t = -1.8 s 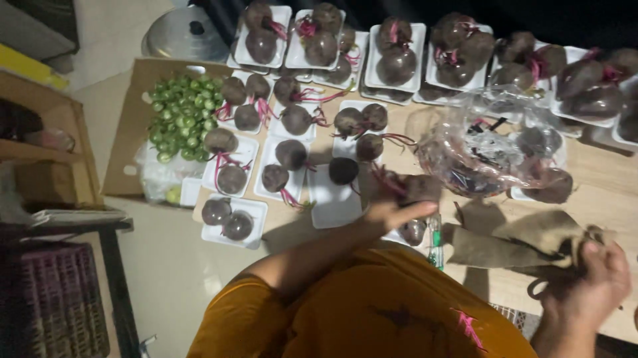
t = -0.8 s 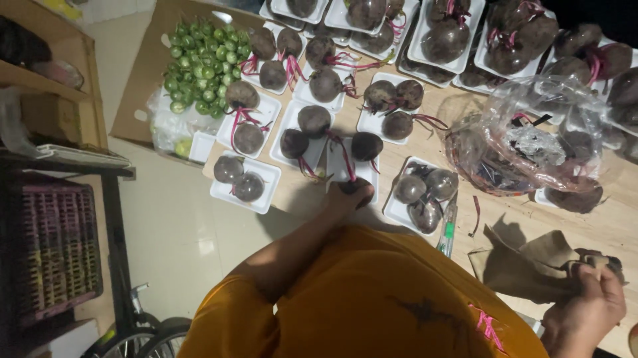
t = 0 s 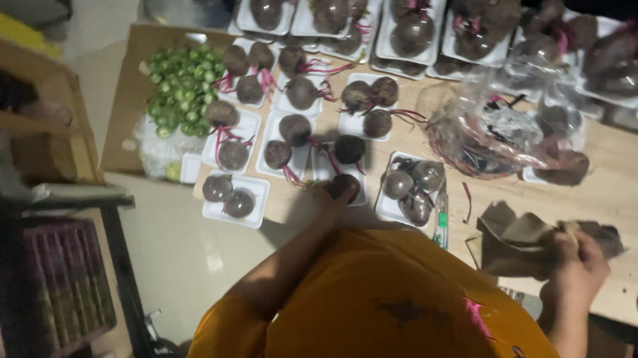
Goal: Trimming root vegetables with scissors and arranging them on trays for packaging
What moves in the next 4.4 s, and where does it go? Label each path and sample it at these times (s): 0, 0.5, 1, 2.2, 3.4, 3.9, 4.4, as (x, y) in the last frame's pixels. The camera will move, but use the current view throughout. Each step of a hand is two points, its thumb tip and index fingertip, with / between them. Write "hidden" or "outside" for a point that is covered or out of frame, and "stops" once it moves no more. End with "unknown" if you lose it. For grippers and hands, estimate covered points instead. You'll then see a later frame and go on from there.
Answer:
green-handled knife: (442, 219) (442, 219) (442, 219) (452, 222) (476, 219) stops
white foam tray: (410, 191) (410, 191) (411, 193) (421, 182) (420, 184) (423, 184) (425, 183)
clear cling film: (413, 189) (413, 189) (413, 189) (413, 189) (419, 196) stops
left hand: (353, 188)/(331, 185) (355, 205)/(343, 188) (393, 200)/(392, 186) (425, 224)/(431, 164) (421, 225)/(431, 169) (413, 223)/(435, 169) (420, 227)/(434, 167)
right hand: (558, 236)/(566, 226) (481, 223)/(485, 216) (437, 235)/(446, 218) (464, 240)/(463, 224) (428, 205)/(426, 198) (433, 203)/(430, 197) (431, 222)/(428, 217)

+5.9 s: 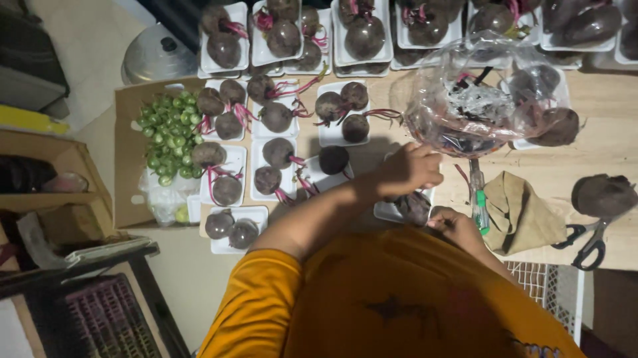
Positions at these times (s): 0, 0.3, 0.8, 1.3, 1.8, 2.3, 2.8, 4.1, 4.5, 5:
green-handled knife: (480, 197) (480, 197) (480, 197) (480, 197) (473, 193) (482, 176) stops
white foam tray: (403, 202) (403, 195) (403, 197) (403, 199) (398, 200) (409, 202) (410, 198) (429, 188) (428, 189) (412, 187)
round beet with dark wilted leaves: hidden hidden (387, 198) (385, 201) (382, 203) (390, 205) (392, 204) (419, 182) (413, 179) (400, 176)
round grey-brown beet: (418, 167) (418, 167) (418, 167) (403, 176) (401, 176) (418, 186) (423, 188) (455, 189) (451, 188) (436, 185)
dark oval beet: (415, 208) (415, 208) (415, 208) (416, 212) (413, 213) (418, 221) (416, 220) (424, 211) (423, 210) (406, 205)
clear cling film: (419, 191) (412, 179) (408, 176) (400, 165) (404, 159) (427, 163) (415, 166) (392, 173) (350, 182) (421, 90)
left hand: (435, 185)/(430, 181) (416, 174)/(416, 169) (410, 169)/(408, 165) (400, 164)/(401, 161) (407, 159)/(403, 157) (430, 167)/(424, 167) (392, 169)/(392, 169) (388, 176)/(396, 168) (352, 178)/(352, 174) (409, 89)/(428, 80)
right hand: (428, 223)/(429, 221) (432, 224)/(432, 222) (437, 226)/(436, 224) (444, 232)/(440, 230) (460, 209)/(458, 206) (433, 167)/(428, 165) (438, 170)/(431, 169) (472, 190)/(469, 184) (472, 188)/(464, 182) (454, 190)/(448, 182)

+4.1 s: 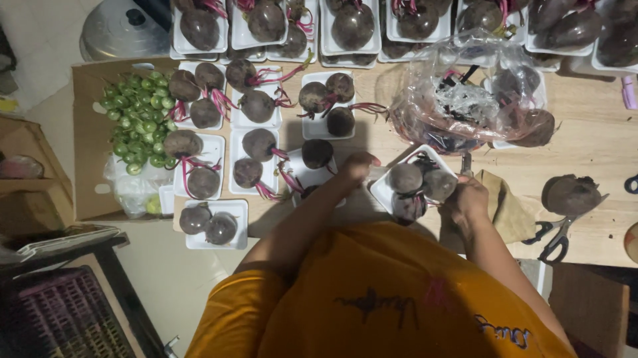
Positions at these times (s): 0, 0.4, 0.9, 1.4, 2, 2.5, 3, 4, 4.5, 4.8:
green-handled knife: (467, 167) (467, 167) (467, 167) (467, 167) (473, 188) (480, 215) (555, 178) (572, 128) (578, 122) (584, 126)
white foam tray: (414, 184) (412, 185) (397, 182) (402, 186) stops
round beet with dark wilted leaves: (406, 178) (399, 175) (388, 172) (406, 172) (389, 171) (373, 170) (451, 118) (460, 104) (459, 92) (456, 91)
round grey-brown beet: (439, 185) (434, 184) (420, 181) stops
dark oval beet: (408, 206) (406, 205) (390, 200) stops
clear cling film: (377, 167) (335, 175) (419, 86) hidden hidden hidden hidden hidden hidden hidden
left hand: (372, 169)/(381, 161) (337, 172)/(337, 167) (407, 84)/(426, 75) (462, 113)/(482, 75) (400, 178)/(374, 168) (372, 159)/(373, 164) (468, 140)/(449, 98) (449, 71)/(475, 117) (446, 57)/(480, 102) (442, 57)/(475, 100)
right hand: (454, 186)/(452, 180) (454, 184)/(447, 177) (437, 186)/(431, 178) (455, 203)/(453, 196) (454, 207)/(472, 197) (466, 226)/(476, 214) (555, 173)/(523, 160) (530, 130)/(526, 116) (525, 140)/(532, 124) (530, 138)/(540, 128)

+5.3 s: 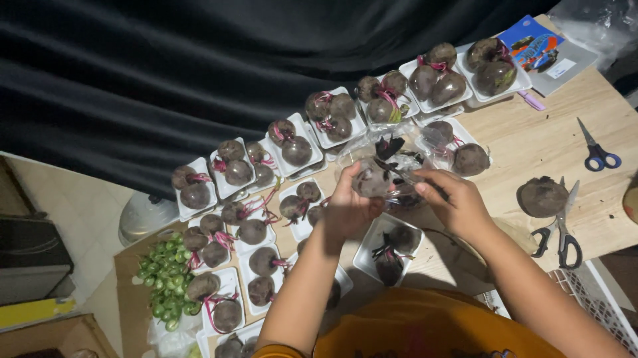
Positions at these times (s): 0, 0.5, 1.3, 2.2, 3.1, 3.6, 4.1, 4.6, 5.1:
left hand: (357, 161)/(387, 180) (365, 168)/(377, 178) (364, 166)/(375, 178) (368, 169)/(375, 180) (380, 165)/(382, 173) (369, 164)/(384, 181) (366, 156)/(385, 177) (356, 157)/(381, 176) (358, 163)/(385, 177)

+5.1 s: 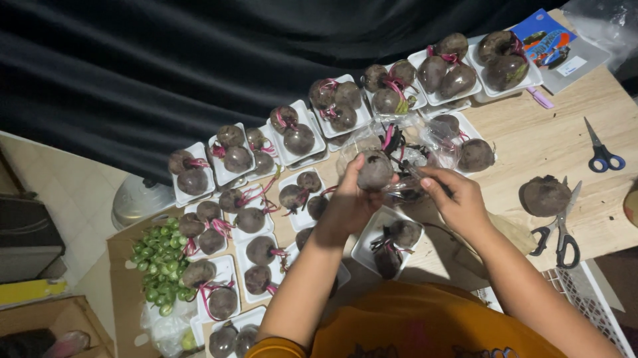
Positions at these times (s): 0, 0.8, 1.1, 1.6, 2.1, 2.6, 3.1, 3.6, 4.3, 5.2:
green-handled knife: (417, 174) (417, 173) (417, 173) (419, 170) (422, 170) (429, 164) (423, 169) (428, 166) (426, 165) (437, 166)
left hand: (363, 153)/(390, 169) (363, 154)/(389, 172) (362, 155)/(391, 175) (363, 154)/(391, 172) (371, 156)/(375, 161) (385, 170)/(360, 152) (381, 168)/(361, 151) (388, 176)/(366, 154) (393, 184)/(366, 156) (364, 166)/(364, 161)
right hand: (424, 179)/(419, 171) (424, 178)/(419, 168) (425, 178)/(420, 168) (424, 180)/(425, 165) (431, 177)/(427, 169) (435, 177)/(440, 162) (431, 182)/(435, 168) (436, 178)/(444, 164) (435, 174)/(444, 167) (447, 173)/(457, 167)

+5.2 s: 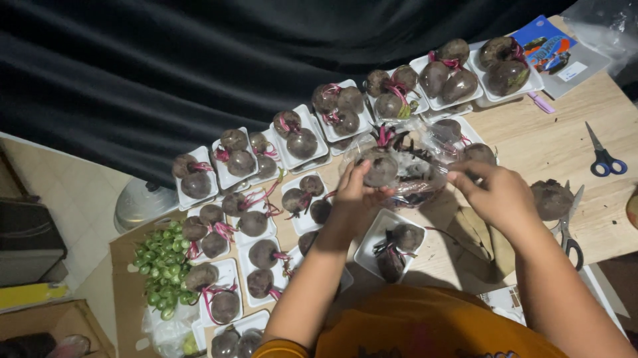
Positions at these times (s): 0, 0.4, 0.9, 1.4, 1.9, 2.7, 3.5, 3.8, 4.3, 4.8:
green-handled knife: (440, 167) (442, 177) (438, 183) (436, 186) (434, 187) (421, 171) (435, 170) (441, 168) (452, 170) (443, 180)
left hand: (367, 167)/(367, 162) (386, 174)/(373, 157) (394, 175)/(363, 148) (390, 176)/(357, 149) (400, 180)/(361, 149) (406, 176)/(373, 151) (358, 154)/(391, 169) (358, 157)/(382, 162) (371, 160)/(361, 151) (384, 159)/(366, 147)
right hand: (449, 175)/(459, 168) (445, 178)/(438, 172) (445, 168)/(435, 184) (441, 169)/(432, 183) (439, 174)/(431, 189) (432, 174)/(430, 187) (452, 176)/(449, 175) (455, 178)/(451, 175) (454, 180)/(465, 166) (447, 189)/(444, 176)

